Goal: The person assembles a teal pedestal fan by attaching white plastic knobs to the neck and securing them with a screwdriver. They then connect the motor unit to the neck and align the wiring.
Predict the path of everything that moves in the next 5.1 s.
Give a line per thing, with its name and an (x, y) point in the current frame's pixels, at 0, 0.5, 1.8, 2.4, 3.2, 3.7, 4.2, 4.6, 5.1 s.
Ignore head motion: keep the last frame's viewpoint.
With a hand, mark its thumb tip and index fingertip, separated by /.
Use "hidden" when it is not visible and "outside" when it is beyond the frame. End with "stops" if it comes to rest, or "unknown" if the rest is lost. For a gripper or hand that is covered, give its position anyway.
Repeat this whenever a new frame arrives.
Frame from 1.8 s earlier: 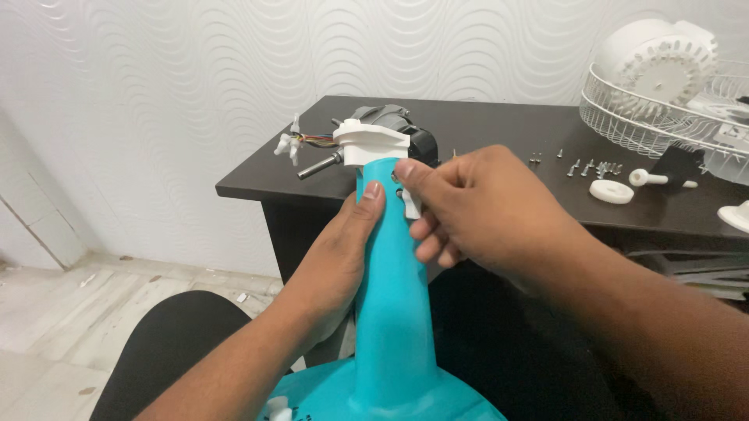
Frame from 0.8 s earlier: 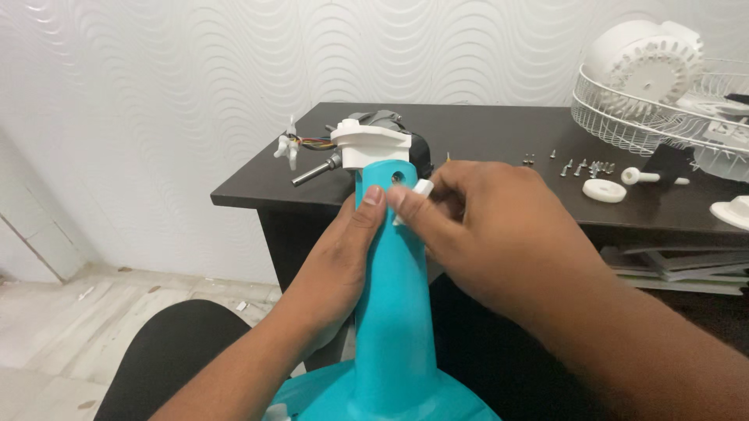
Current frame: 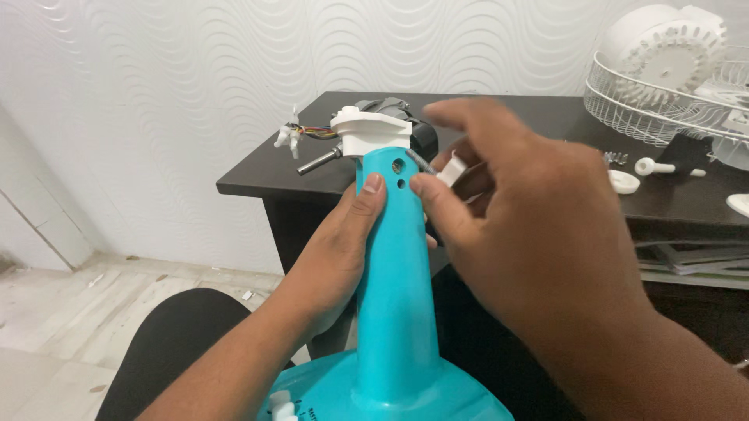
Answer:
teal fan stand with white neck joint: (396, 298) (388, 294) (364, 289) (368, 294) (367, 297) (364, 289) (357, 292) (359, 290) (365, 289)
white wing knob bolt: (449, 172) (505, 158) hidden hidden hidden hidden hidden hidden hidden
yellow screwdriver: (454, 163) (454, 163) (412, 154) (386, 133) (347, 130) (465, 116) (419, 151) (407, 123) (384, 107)
left hand: (372, 174)/(412, 193) (348, 159)/(394, 173) (278, 151)/(345, 173) (292, 152)/(363, 176) (308, 157)/(383, 191) (285, 147)/(366, 174) (268, 145)/(342, 168) (274, 149)/(345, 175) (286, 151)/(340, 175)
right hand: (428, 187)/(441, 139) (495, 161)/(511, 153) (371, 164)/(400, 141) (352, 143)/(386, 131) (365, 97)/(351, 32) (381, 74)/(431, 136) (346, 137)/(376, 150) (337, 112)/(382, 137) (334, 107)/(373, 121)

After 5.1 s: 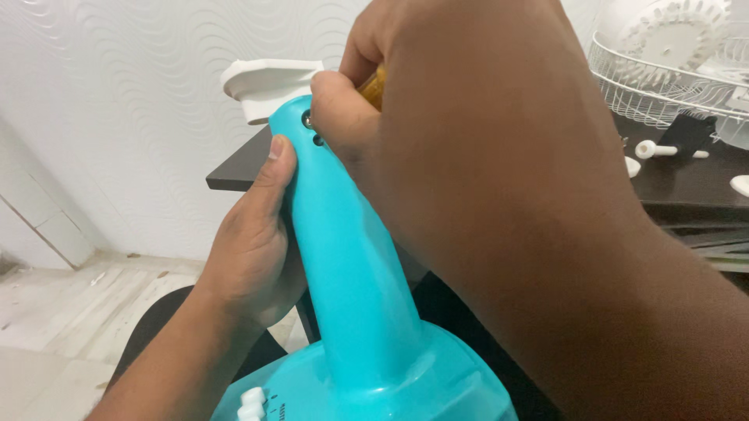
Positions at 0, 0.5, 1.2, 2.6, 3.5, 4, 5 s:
teal fan stand with white neck joint: (360, 281) (363, 290) (370, 295) stops
yellow screwdriver: (372, 89) (376, 105) (380, 129) (377, 158) (401, 174) (406, 195) (415, 209)
left hand: (275, 140)/(334, 165) (295, 146)/(359, 161) (302, 150)/(362, 172) (302, 154)/(361, 177) (315, 150)/(374, 178) (320, 157)/(371, 181) (323, 157)/(373, 173)
right hand: (319, 89)/(362, 104) (351, 160)/(360, 108) (346, 151)/(376, 144) (332, 163)/(376, 175) (355, 173)/(378, 181) (359, 185)/(381, 199) (370, 197)/(378, 184)

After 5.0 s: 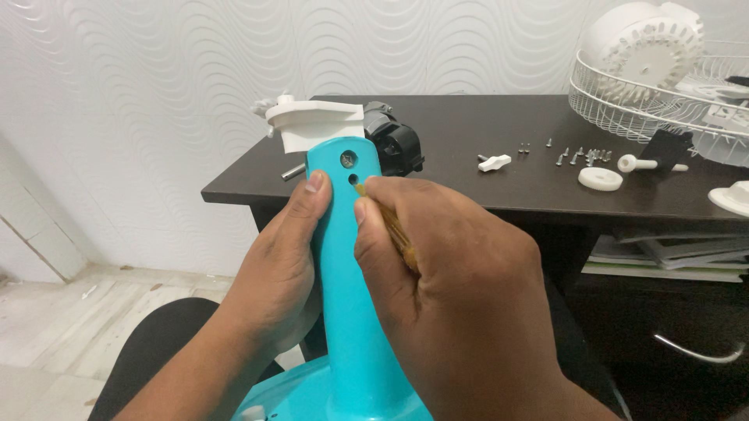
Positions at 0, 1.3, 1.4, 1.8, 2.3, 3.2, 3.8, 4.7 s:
teal fan stand with white neck joint: (356, 306) (331, 270) (329, 266) (337, 272) (371, 282) (409, 302) (412, 309) (400, 316)
white wing knob bolt: (494, 163) hidden hidden hidden (473, 155) (386, 153) (370, 153) (389, 168)
yellow screwdriver: (394, 228) (444, 166) (429, 170) (415, 171) (421, 171) stops
left hand: (313, 170)/(363, 184) (227, 126)/(321, 142) (215, 113)/(317, 131) (227, 128)/(325, 139) (266, 148)/(360, 162) (334, 169)/(414, 202) (345, 180)/(403, 205) (362, 189)/(401, 185)
right hand: (357, 210)/(365, 198) (448, 162)/(459, 142) (440, 175)/(449, 151) (423, 174)/(433, 146) (487, 162)/(485, 145) (396, 154)/(392, 148) (381, 166)/(377, 143) (408, 196)/(404, 224)

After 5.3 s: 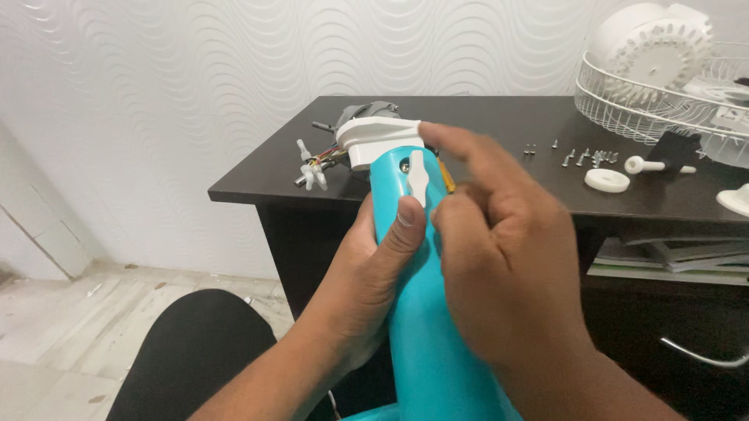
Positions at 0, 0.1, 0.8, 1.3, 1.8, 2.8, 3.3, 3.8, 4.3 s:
white wing knob bolt: (418, 178) (411, 182) (419, 178) (415, 180) (406, 185) (436, 181) (442, 176) (453, 176) (463, 176)
left hand: (406, 205)/(422, 191) (414, 205)/(418, 191) (421, 231)/(425, 188) (396, 202)/(426, 188) (354, 173)/(423, 198) (456, 191)/(404, 232) (458, 190)/(392, 239) (426, 207)/(435, 169) (456, 171)/(396, 233)
right hand: (458, 206)/(425, 166) (449, 214)/(415, 167) (469, 204)/(451, 199) (468, 199)/(425, 161) (403, 195)/(424, 206) (386, 254)/(421, 258) (387, 255)/(437, 264) (396, 279)/(428, 256) (400, 268)/(434, 256)

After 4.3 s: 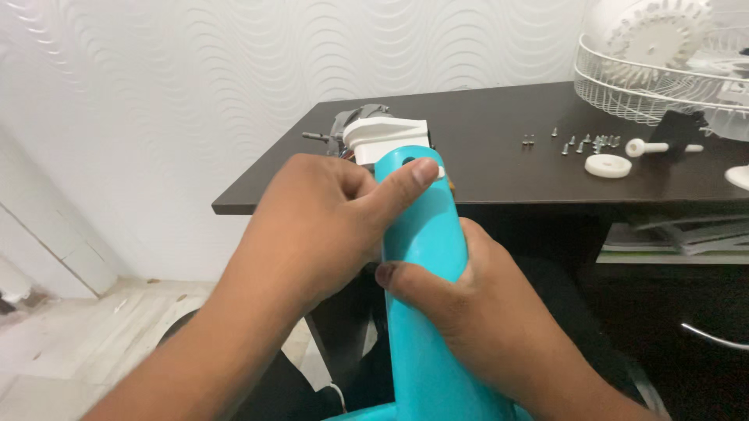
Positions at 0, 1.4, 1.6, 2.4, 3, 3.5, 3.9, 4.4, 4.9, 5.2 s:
teal fan stand with white neck joint: (424, 322) (346, 330) (349, 334) (357, 337) (364, 335) (375, 339) (393, 336) (390, 336) (397, 336) (384, 338)
white wing knob bolt: (439, 172) (395, 210) (402, 211) (439, 212) (455, 228) (482, 226) (517, 246) (516, 253) (505, 254) (502, 272)
left hand: (430, 168)/(379, 233) (394, 148)/(396, 214) (396, 155)/(412, 223) (417, 153)/(434, 220) (437, 149)/(443, 229) (473, 158)/(468, 230) (514, 162)/(495, 237) (512, 170)/(497, 244) (502, 173)/(488, 248) (508, 186)/(500, 245)
right hand: (384, 268)/(423, 253) (400, 237)/(445, 221) (398, 204)/(425, 240) (428, 222)/(459, 261) (481, 215)/(484, 273) (518, 230)/(516, 280) (543, 236)/(522, 296) (544, 244)/(531, 306) (521, 248)/(499, 301) (518, 243)/(514, 292)

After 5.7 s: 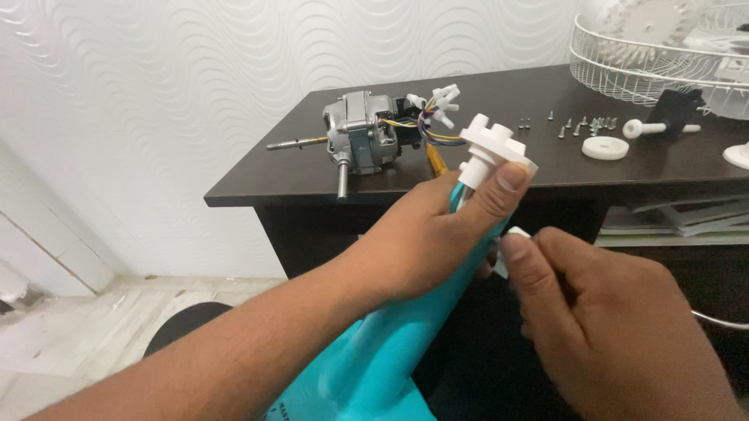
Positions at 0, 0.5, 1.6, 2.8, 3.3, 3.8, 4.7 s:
teal fan stand with white neck joint: (393, 333) (392, 330) (399, 332) (390, 329) (386, 328) (387, 325) (419, 309)
white wing knob bolt: (508, 250) (505, 247) (512, 248) (489, 243) (480, 256) (471, 243) (430, 184)
left hand: (517, 168)/(502, 239) (522, 168)/(502, 240) (538, 176)/(526, 232) (505, 170)/(486, 238) (472, 143)/(482, 241) (451, 146)/(459, 241) (347, 93)/(454, 164)
right hand: (552, 237)/(541, 295) (553, 239)/(549, 281) (520, 256)/(539, 299) (483, 273)/(510, 259) (508, 217)/(470, 285) (501, 285)/(500, 231) (424, 214)/(424, 156)

